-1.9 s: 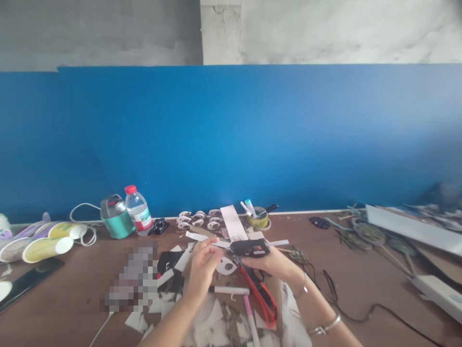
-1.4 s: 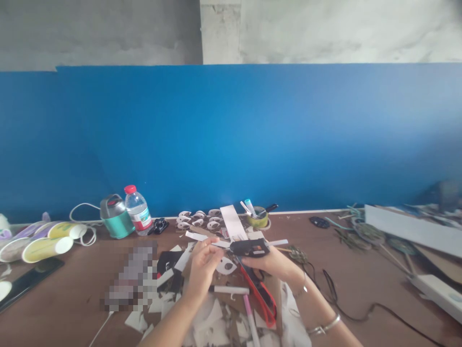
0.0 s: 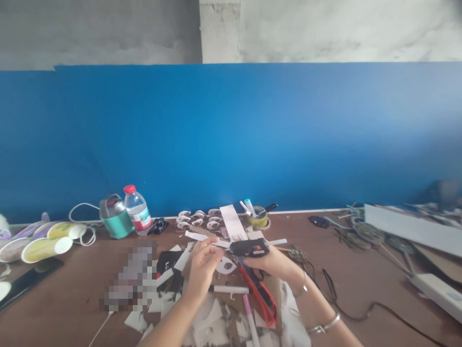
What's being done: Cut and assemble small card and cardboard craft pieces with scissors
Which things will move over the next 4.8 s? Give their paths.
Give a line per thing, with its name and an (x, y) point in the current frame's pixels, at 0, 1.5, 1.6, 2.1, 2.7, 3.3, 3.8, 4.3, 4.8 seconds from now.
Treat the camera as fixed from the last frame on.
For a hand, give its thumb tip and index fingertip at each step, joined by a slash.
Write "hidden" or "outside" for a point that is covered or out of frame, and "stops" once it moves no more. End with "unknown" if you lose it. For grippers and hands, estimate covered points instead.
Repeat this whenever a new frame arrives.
black hot glue gun: (250, 248) (289, 242) (305, 221) (288, 252) stops
round white card cutout with holes: (226, 265) (226, 265) (226, 265) (226, 265) (223, 265) (233, 237) (229, 241) stops
right hand: (243, 261)/(248, 265) (262, 249)/(265, 260) (274, 235)/(273, 242) (299, 258)/(290, 247) (228, 268)/(227, 263) (237, 237)/(240, 246) (233, 240)/(237, 248) stops

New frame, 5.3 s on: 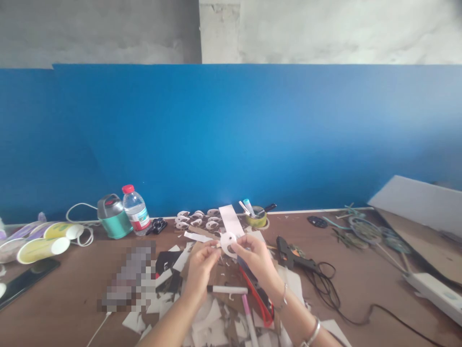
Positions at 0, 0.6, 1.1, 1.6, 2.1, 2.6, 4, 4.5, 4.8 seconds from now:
left hand: (221, 248)/(220, 260) (221, 249)/(219, 261) (222, 249)/(219, 262) (222, 250)/(219, 261) (221, 250)/(218, 262) (221, 250)/(219, 261) (221, 247)/(223, 250) (225, 251)/(223, 262) (225, 252)/(224, 262)

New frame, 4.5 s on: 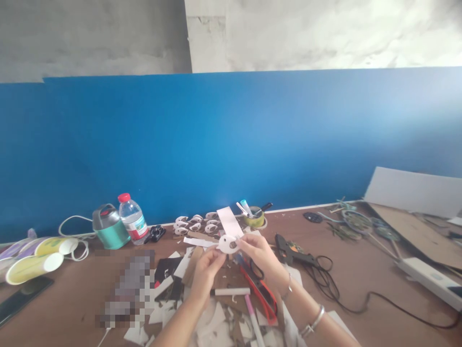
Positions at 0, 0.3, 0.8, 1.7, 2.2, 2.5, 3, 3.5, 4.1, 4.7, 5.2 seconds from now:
round white card cutout with holes: (228, 244) (228, 244) (228, 249) (220, 241) (217, 240) (225, 250) (226, 265) stops
white card strip: (201, 243) (201, 243) (201, 243) (201, 243) (201, 243) (201, 243) (201, 243) (209, 245) (212, 228) (232, 224) hidden
narrow brown cardboard strip: hidden hidden hidden hidden hidden hidden hidden hidden hidden (246, 242) (264, 227)
left hand: (225, 253)/(224, 264) (226, 253)/(225, 264) (222, 250)/(225, 250) (213, 246)/(215, 250) (210, 244)/(213, 247) (217, 249)/(218, 257) (216, 254)/(213, 267) (187, 238)/(184, 231) (196, 213)/(196, 202) (228, 212)/(224, 205) (197, 233)/(198, 236)
right hand: (236, 239)/(238, 251) (237, 238)/(241, 252) (239, 240)/(240, 251) (298, 259)/(289, 244) (293, 250)/(286, 241) (270, 244)/(267, 243) (266, 246)/(264, 247) (267, 244)/(264, 245) (235, 247)/(232, 237) (240, 241)/(236, 239) (247, 236)/(246, 243)

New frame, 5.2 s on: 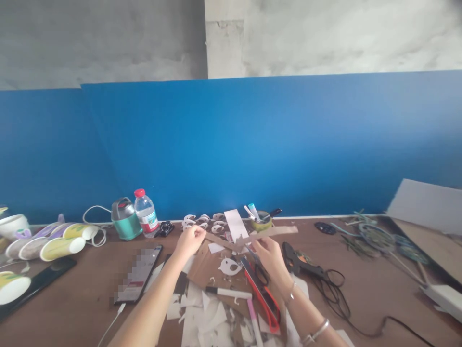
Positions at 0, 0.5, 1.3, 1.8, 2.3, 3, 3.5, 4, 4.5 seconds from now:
round white card cutout with holes: (230, 266) (230, 266) (230, 266) (230, 266) (230, 266) (230, 268) (234, 264) (237, 259) (238, 262)
narrow brown cardboard strip: (271, 232) (266, 232) (252, 250) stops
black-handled scissors: (260, 271) (260, 271) (260, 271) (260, 268) (261, 258) (267, 297) (264, 295) stops
brown corrugated cardboard sheet: (227, 279) (227, 279) (227, 279) (227, 282) (227, 285) (227, 289) (227, 287) (224, 293) (222, 301)
white marker with black cap: (231, 292) (231, 292) (231, 292) (231, 292) (231, 292) (231, 296) (232, 296) (239, 275) (240, 278)
pink and white pen: (254, 322) (254, 322) (254, 322) (254, 322) (254, 322) (261, 336) (263, 337) (263, 340) (268, 343)
left hand: (204, 233)/(204, 235) (214, 251)/(214, 250) (189, 251)/(193, 248) (194, 259)/(195, 252) (196, 261)/(197, 253) (202, 254)/(198, 261) (200, 253)/(198, 259) (200, 255)/(197, 260) (201, 253)/(196, 265)
right hand: (253, 240)/(252, 247) (254, 238)/(256, 254) (266, 256)/(264, 263) (269, 269)/(263, 267) (274, 262)/(266, 261) (266, 307)/(261, 310) (263, 306)/(264, 313) stops

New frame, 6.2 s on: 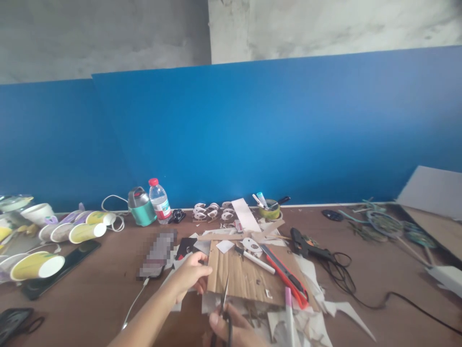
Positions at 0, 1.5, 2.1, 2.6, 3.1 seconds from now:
black-handled scissors: (224, 304) hidden (224, 298) (225, 293) (227, 290)
left hand: (214, 270)/(210, 265) (224, 279)/(220, 272) stops

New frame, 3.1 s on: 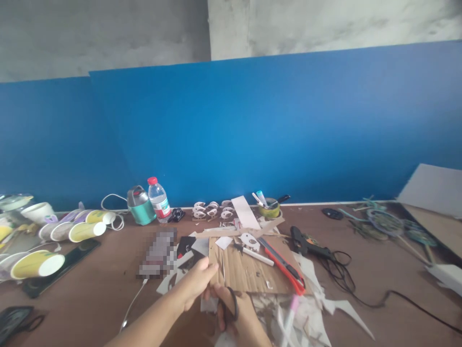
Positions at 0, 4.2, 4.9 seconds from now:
black-handled scissors: (225, 288) (236, 257) (246, 265)
right hand: (215, 282)/(209, 309) (227, 265)/(232, 271) (261, 270)/(252, 268)

